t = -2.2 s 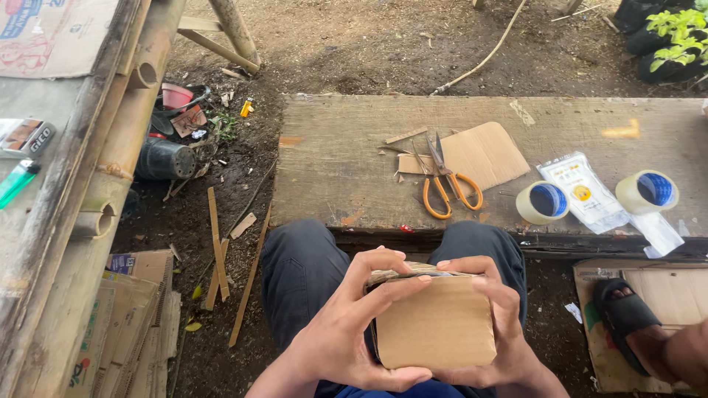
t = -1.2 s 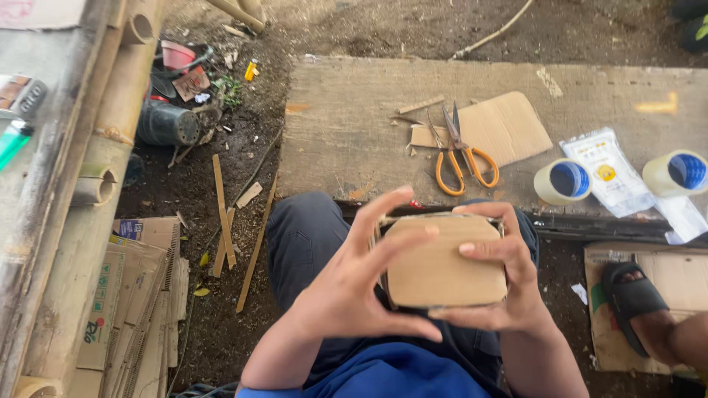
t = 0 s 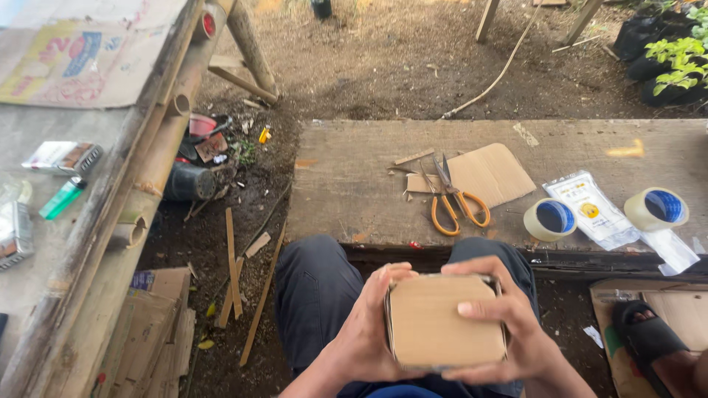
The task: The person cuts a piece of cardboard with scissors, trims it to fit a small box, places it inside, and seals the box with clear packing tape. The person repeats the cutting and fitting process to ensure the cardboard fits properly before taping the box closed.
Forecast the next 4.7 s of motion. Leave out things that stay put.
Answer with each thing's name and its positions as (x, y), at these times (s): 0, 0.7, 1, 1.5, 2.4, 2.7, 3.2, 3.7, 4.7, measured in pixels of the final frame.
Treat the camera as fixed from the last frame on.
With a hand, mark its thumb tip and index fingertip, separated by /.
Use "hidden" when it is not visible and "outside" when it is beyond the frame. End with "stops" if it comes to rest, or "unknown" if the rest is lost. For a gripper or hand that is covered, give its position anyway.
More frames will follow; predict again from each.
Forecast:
small cardboard box with rounded cardboard lid: (446, 321) (443, 340) (440, 335) (406, 228) (429, 201) (423, 189) (418, 204) (421, 249) (406, 261)
clear tape roll with blue core: (550, 219) (550, 219) (550, 219) (550, 219) (551, 191) (550, 195) (567, 181) (530, 188) (501, 134)
left hand: (432, 362)/(382, 268) (415, 388)/(394, 288) (437, 375)/(422, 314) (424, 249)/(399, 207) (440, 204)/(412, 161) (436, 196)/(392, 128) (425, 219)/(404, 168) (436, 283)/(408, 212) (478, 164)/(492, 120)
right hand: (448, 374)/(463, 305) (452, 391)/(455, 316) (456, 385)/(452, 309) (441, 257)/(443, 198) (534, 204)/(540, 191) (537, 209)/(544, 196) (558, 202)/(565, 194) (537, 207)/(539, 190) (499, 178)/(507, 152)

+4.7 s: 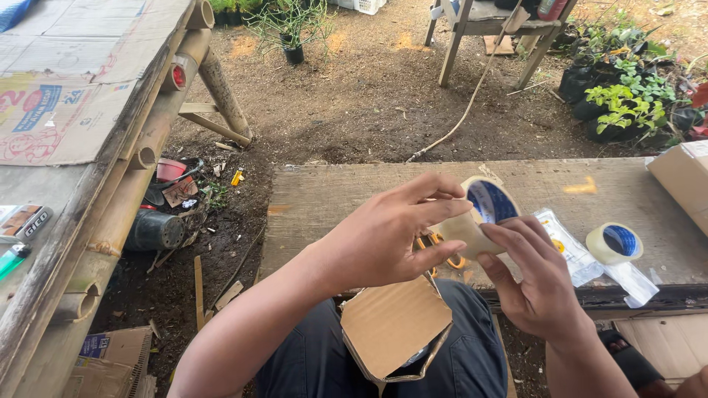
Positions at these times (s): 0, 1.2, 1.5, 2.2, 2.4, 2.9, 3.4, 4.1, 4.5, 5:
small cardboard box with rounded cardboard lid: (395, 325) (395, 325) (395, 325) (395, 325) (395, 325) (384, 336) (384, 330) (390, 319) (392, 322) (391, 346)
clear tape roll with blue core: (478, 216) (367, 246) (417, 293) (426, 302) (430, 311) (468, 340) (450, 363) (441, 349) (456, 356) outside
left hand: (459, 252)/(469, 205) (367, 257)/(368, 266) (371, 279)/(369, 282) (326, 383)/(379, 240) outside/(310, 254) (372, 381)/(291, 302) (373, 351)/(328, 303) (365, 340)/(364, 324) (363, 339)/(366, 321) outside/(347, 338)
right hand: (480, 255)/(485, 229) (407, 211)/(375, 213) (455, 266)/(426, 244) (468, 273)/(444, 254) (474, 285)/(448, 267) (505, 294)/(478, 304) (522, 326)/(505, 316) (524, 305)/(518, 303) (521, 313)/(519, 313) outside

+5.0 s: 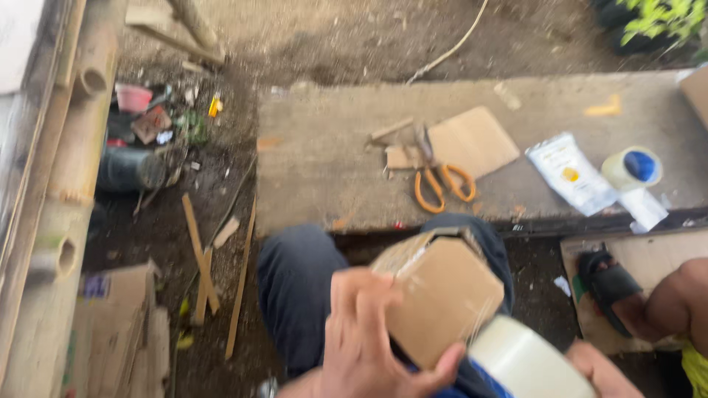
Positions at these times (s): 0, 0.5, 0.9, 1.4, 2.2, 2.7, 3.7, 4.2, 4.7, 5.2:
small cardboard box with rounded cardboard lid: (440, 296) (458, 350) (453, 323) (442, 323) (428, 311) (426, 283) (422, 285) (462, 271) (451, 290) (427, 293)
clear tape roll with blue core: (529, 359) (526, 374) (500, 381) (472, 372) (467, 361) (475, 363) (456, 349) (473, 346) (474, 351) (464, 347)
left hand: (461, 352)/(395, 292) outside/(520, 291) (423, 392)/(498, 274) outside/(493, 268) (364, 351)/(478, 262) (368, 324)/(471, 232) (371, 331)/(460, 230) (470, 339)/(489, 293) (473, 334)/(424, 279) (456, 333)/(415, 324)
right hand: (559, 367)/(566, 359) outside/(555, 395) outside/(521, 393) outside/(494, 396) (496, 390)/(489, 385) (486, 384)/(499, 379) (476, 358)/(475, 368) (492, 359)/(486, 370) (496, 352)/(494, 369) (477, 344)/(478, 363)

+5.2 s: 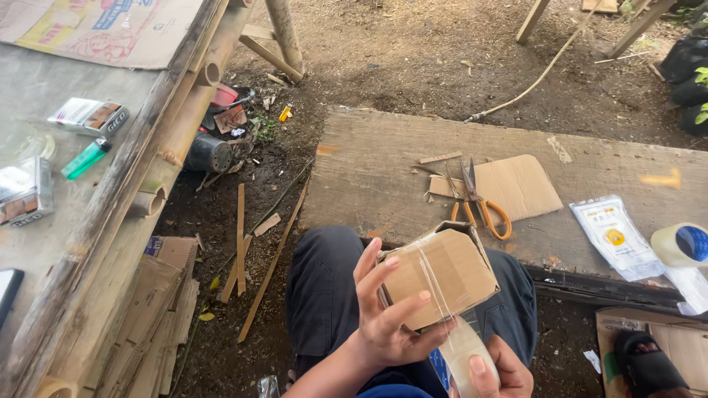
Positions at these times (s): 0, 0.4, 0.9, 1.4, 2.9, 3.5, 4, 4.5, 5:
small cardboard box with rounded cardboard lid: (438, 276) (446, 265) (450, 272) (447, 281) (448, 271) (465, 248) (458, 247) (445, 251) (457, 239)
clear tape roll with blue core: (465, 358) (459, 361) (486, 370) (456, 367) (450, 358) (438, 340) (427, 333) (418, 341) (449, 338)
left hand: (457, 321)/(423, 294) (449, 330)/(474, 303) (460, 333)/(484, 312) (457, 337)/(398, 269) (446, 317)/(404, 247) (451, 296)/(467, 266) (446, 292)/(469, 266) (417, 308)/(465, 295) (424, 313)/(474, 259)
right hand: (478, 355)/(476, 376) (471, 356)/(470, 375) (481, 333)/(469, 211) (468, 337)/(490, 233) (456, 321)/(481, 228) (469, 361)/(453, 340) (440, 344)/(425, 336) (429, 359)/(416, 348) (453, 288)/(502, 223)

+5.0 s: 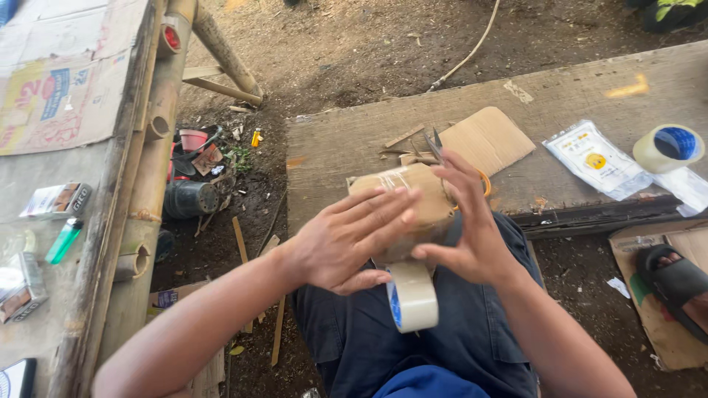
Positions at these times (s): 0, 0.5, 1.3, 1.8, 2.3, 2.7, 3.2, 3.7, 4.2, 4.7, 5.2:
small cardboard box with rounded cardboard lid: (404, 202) (406, 190) (421, 183) (429, 167) (404, 185) (404, 185) (404, 185) (404, 185) (404, 185) (412, 202) (397, 201)
clear tape roll with blue core: (412, 296) (405, 279) (432, 206) (424, 215) (397, 261) (398, 270) (398, 288) (397, 286) (410, 280) (402, 296) (327, 241)
orange-handled scissors: (445, 160) (445, 160) (445, 160) (464, 150) (458, 157) stops
small dark cutting blade: hidden hidden hidden hidden hidden (506, 153) (459, 241) (465, 203) (468, 180) (471, 165) (471, 165)
left hand: (389, 280)/(419, 216) (411, 239)/(400, 187) (431, 209)/(439, 126) (436, 207)/(437, 120) (411, 295)/(385, 244) (411, 296)/(399, 245) (409, 315)/(408, 260) (410, 318)/(410, 261) (420, 313)/(424, 253) (403, 325)/(414, 272) (330, 270)/(343, 200)
right hand: (418, 249)/(444, 175) (409, 244)/(436, 151) (485, 177)/(492, 167) (449, 175)/(444, 166) (417, 175)/(410, 168) (505, 161)/(518, 145) (450, 254)/(437, 241) (490, 199)/(489, 191) (476, 182)/(513, 130) (407, 254)/(440, 187) (389, 247)/(448, 188)

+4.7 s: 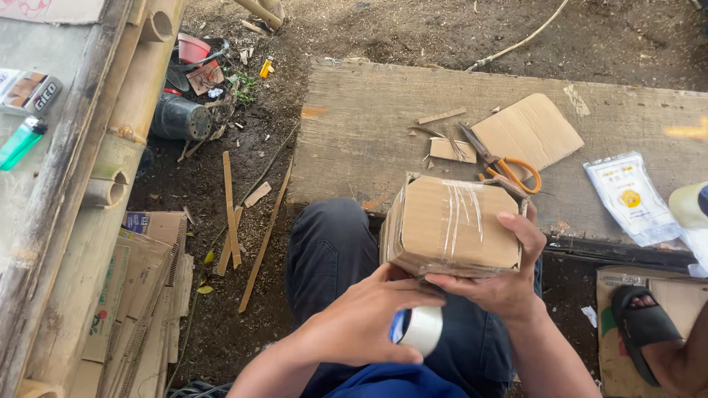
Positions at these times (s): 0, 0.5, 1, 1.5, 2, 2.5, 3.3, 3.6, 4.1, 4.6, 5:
small cardboard box with rounded cardboard lid: (458, 227) (451, 230) (463, 285) (461, 322) (455, 284) (451, 308) (488, 300) (451, 284) (452, 333) (455, 287) (447, 258)
clear tape roll with blue core: (417, 328) (342, 241) (342, 283) (442, 207) (375, 221) (369, 183) (438, 135) (360, 131) (389, 204) (337, 161) (327, 186)
left hand: (413, 364)/(437, 303) (338, 272)/(374, 199) (337, 308)/(384, 232) (434, 217)/(404, 148) (407, 244)/(332, 197) (397, 208)/(308, 166) (469, 149)/(403, 94) (402, 132)/(317, 113) (383, 208)/(334, 161) (317, 176)/(281, 120) (294, 189)/(285, 149)
right hand: (430, 277)/(499, 220) (419, 273)/(520, 235) (459, 344)/(557, 230) (470, 373)/(537, 255) (431, 345)/(523, 240) (462, 386)/(517, 250) (509, 362)/(499, 222) (465, 351)/(453, 215) outside/(462, 266) (510, 330)/(425, 221) (484, 315)/(449, 213)

